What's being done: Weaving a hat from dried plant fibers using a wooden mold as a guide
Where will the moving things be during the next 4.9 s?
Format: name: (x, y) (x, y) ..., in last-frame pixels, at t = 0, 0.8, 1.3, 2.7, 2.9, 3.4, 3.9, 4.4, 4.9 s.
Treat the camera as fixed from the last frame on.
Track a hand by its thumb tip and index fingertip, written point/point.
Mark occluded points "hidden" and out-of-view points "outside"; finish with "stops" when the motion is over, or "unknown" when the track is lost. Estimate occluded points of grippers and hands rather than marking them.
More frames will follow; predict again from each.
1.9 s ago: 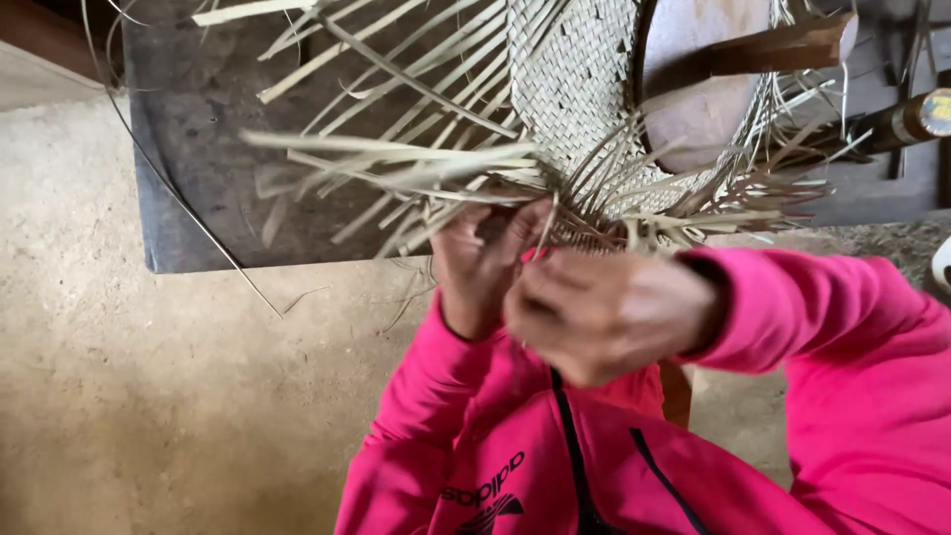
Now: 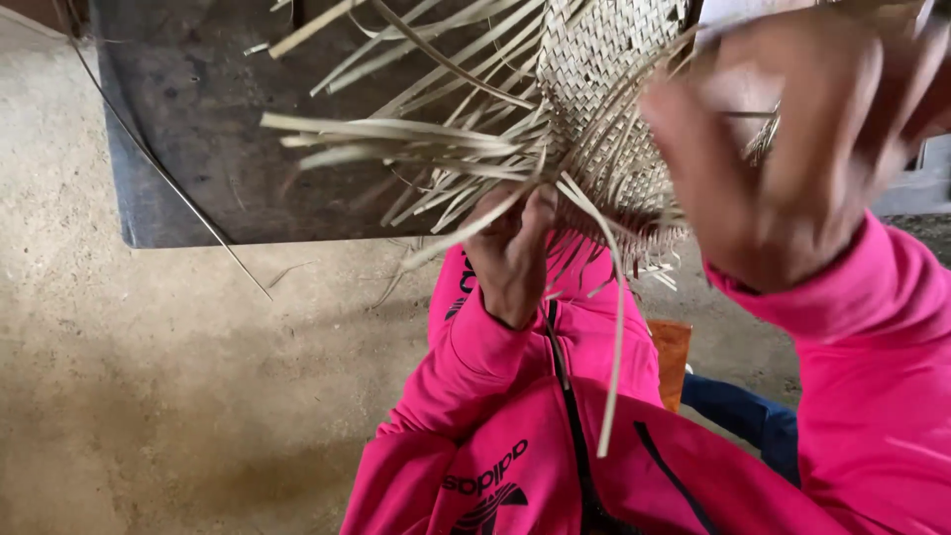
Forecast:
partly woven straw hat: (615, 119) (612, 92) (606, 77) (608, 67) (602, 73) (610, 76) (617, 70) (622, 100) (610, 85)
left hand: (542, 191)/(555, 203) (542, 191)/(562, 183) (545, 201)/(544, 180) (540, 196)/(542, 191) (540, 184)/(545, 165) (558, 192)/(543, 162) (559, 185)/(534, 172) (560, 169)/(541, 195) (536, 171)/(544, 199)
right hand: (664, 118)/(692, 119) (591, 202)/(571, 203) (549, 167)/(545, 179) (561, 160)/(550, 173) (563, 183)/(569, 188) (588, 208)/(598, 208) (575, 173)/(574, 182) (557, 342)/(550, 322) (562, 199)/(577, 198)

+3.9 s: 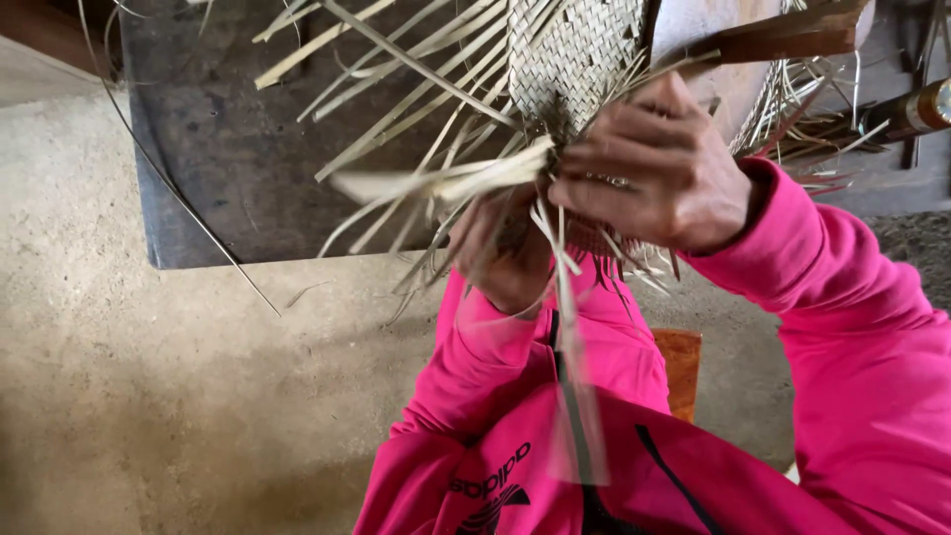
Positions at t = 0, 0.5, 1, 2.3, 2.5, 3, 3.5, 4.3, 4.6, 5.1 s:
partly woven straw hat: (585, 89) (596, 116) (585, 103) (587, 100) (586, 81) (582, 102) (577, 72) (573, 97) (572, 73) (577, 93)
left hand: (544, 197)/(517, 185) (544, 182)/(530, 208) (521, 185)/(533, 211) (527, 194)/(535, 179) (519, 213)/(526, 193) (523, 195)/(536, 179) (519, 188)/(524, 169) (528, 186)/(532, 179) (529, 189)/(530, 169) (519, 176)/(537, 184)
right hand: (552, 184)/(551, 192) (542, 343)/(538, 326) (545, 209)/(560, 208) (544, 171)/(536, 172) (527, 165)/(520, 175) (574, 189)/(537, 191) (526, 148)/(524, 157) (549, 197)/(519, 187) (535, 135)/(531, 156) (574, 169)/(551, 184)

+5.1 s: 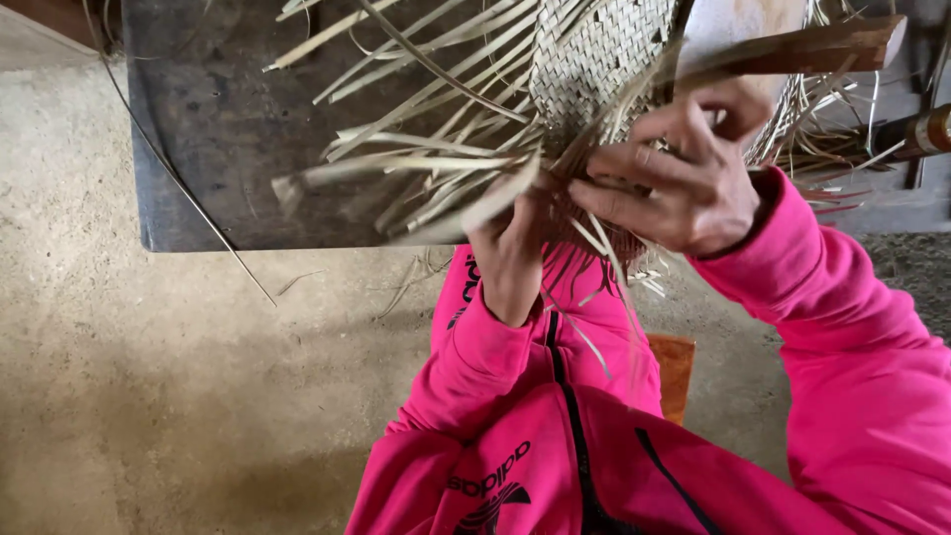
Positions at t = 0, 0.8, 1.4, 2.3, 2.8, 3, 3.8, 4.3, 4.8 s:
partly woven straw hat: (603, 98) (621, 97) (608, 108) (605, 101) (609, 95) (604, 103) (614, 80) (609, 88) (609, 65)
left hand: (537, 179)/(554, 187) (563, 192)/(551, 205) (540, 191)/(537, 206) (529, 192)/(539, 181) (541, 199)/(536, 169) (532, 197)/(547, 196) (550, 204)/(550, 187) (535, 192)/(542, 176) (545, 182)/(552, 173)
right hand: (597, 176)/(573, 189) (603, 200)/(590, 227) (561, 209)/(571, 200) (548, 159)/(562, 176) (552, 153)/(561, 168) (647, 93)/(632, 109) (554, 183)/(548, 181) (561, 190)/(544, 181) (552, 133)/(540, 151)

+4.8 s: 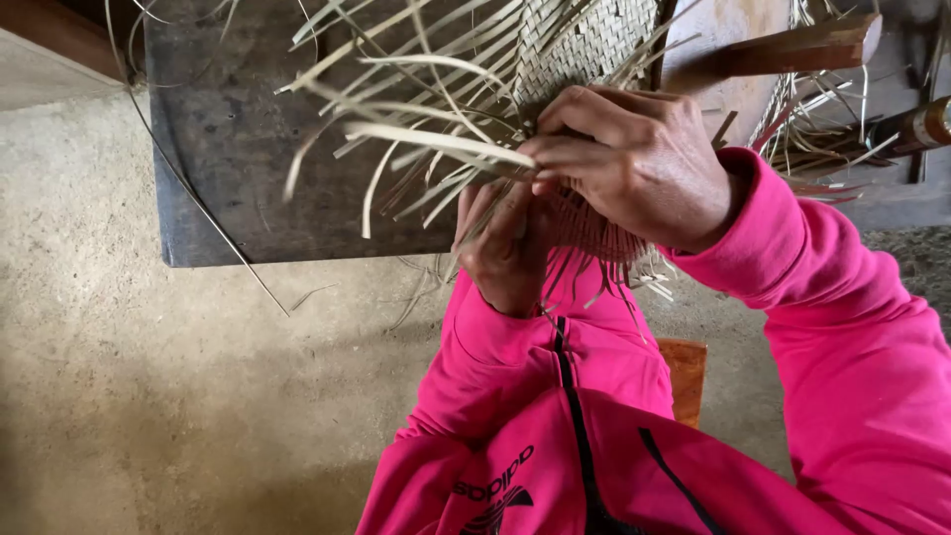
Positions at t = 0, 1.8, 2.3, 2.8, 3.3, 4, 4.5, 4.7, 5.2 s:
partly woven straw hat: (591, 74) (589, 87) (604, 104) (597, 108) (592, 104) (591, 102) (582, 100) (591, 96) (592, 80)
left hand: (537, 188)/(543, 179) (522, 201)/(529, 183) (553, 189)/(533, 179) (520, 195)/(517, 185) (523, 188)/(525, 213) (521, 191)/(529, 204) (519, 182)/(523, 209) (522, 183)/(531, 196) (527, 196)/(534, 172)
right hand: (539, 141)/(529, 159) (564, 165)/(538, 165) (565, 239)/(558, 240) (522, 344)/(515, 301) (527, 216)/(562, 188) (554, 160)/(559, 183) (588, 93)/(599, 113) (558, 163)/(537, 162) (579, 185)/(541, 188)

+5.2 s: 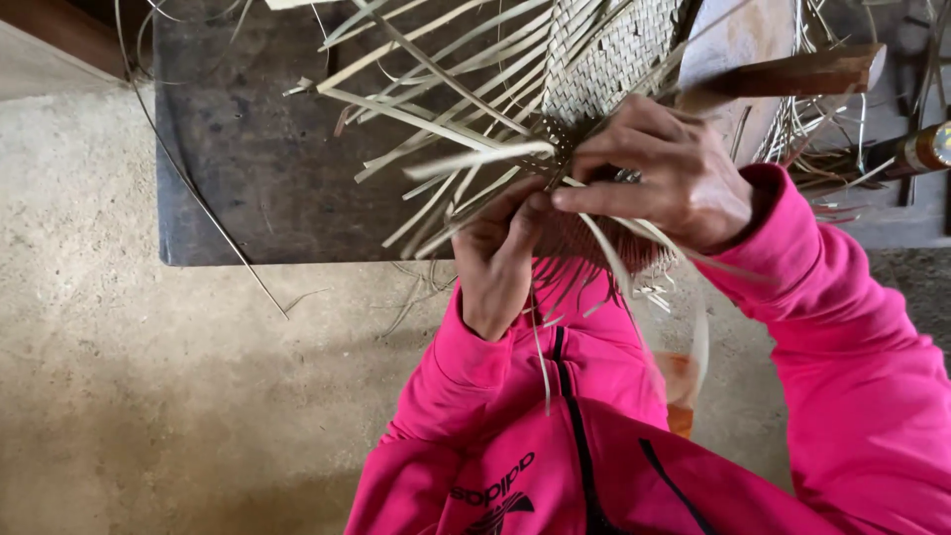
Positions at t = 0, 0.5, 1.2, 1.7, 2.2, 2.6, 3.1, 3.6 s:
left hand: (538, 203)/(545, 180) (566, 210)/(540, 190) (539, 177)/(553, 178) (540, 184)/(538, 172) (548, 177)/(549, 194) (557, 186)/(558, 190) (560, 172)/(560, 154) (544, 185)/(532, 176)
right hand: (596, 192)/(557, 194) (541, 170)/(542, 164) (593, 190)/(565, 189) (548, 136)/(554, 149) (596, 198)/(590, 214) (593, 150)/(554, 161) (594, 233)/(597, 254) (548, 300)/(526, 291)

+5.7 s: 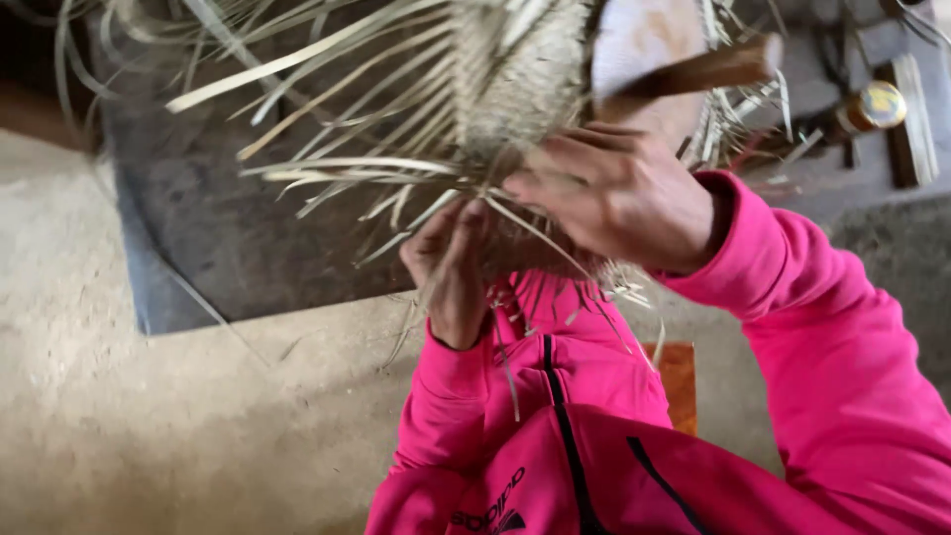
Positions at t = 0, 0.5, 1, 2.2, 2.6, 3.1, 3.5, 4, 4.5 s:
partly woven straw hat: (541, 113) (534, 107) (530, 120) (529, 97) (529, 93) (535, 119) (529, 116) (527, 112) (552, 118)
left hand: (477, 202)/(478, 222) (483, 218)/(479, 203) (482, 201)/(496, 200) (486, 205)/(481, 200) (484, 200)/(485, 205) (481, 196)/(492, 184) (491, 209)/(492, 195) (484, 202)/(479, 192) (503, 203)/(499, 197)
right hand: (519, 181)/(533, 186) (489, 173)/(479, 184) (526, 216)/(516, 213) (494, 167)/(486, 179) (479, 192)/(489, 193) (527, 191)/(509, 202) (488, 203)/(478, 198) (481, 180)/(480, 193) (514, 223)/(521, 227)

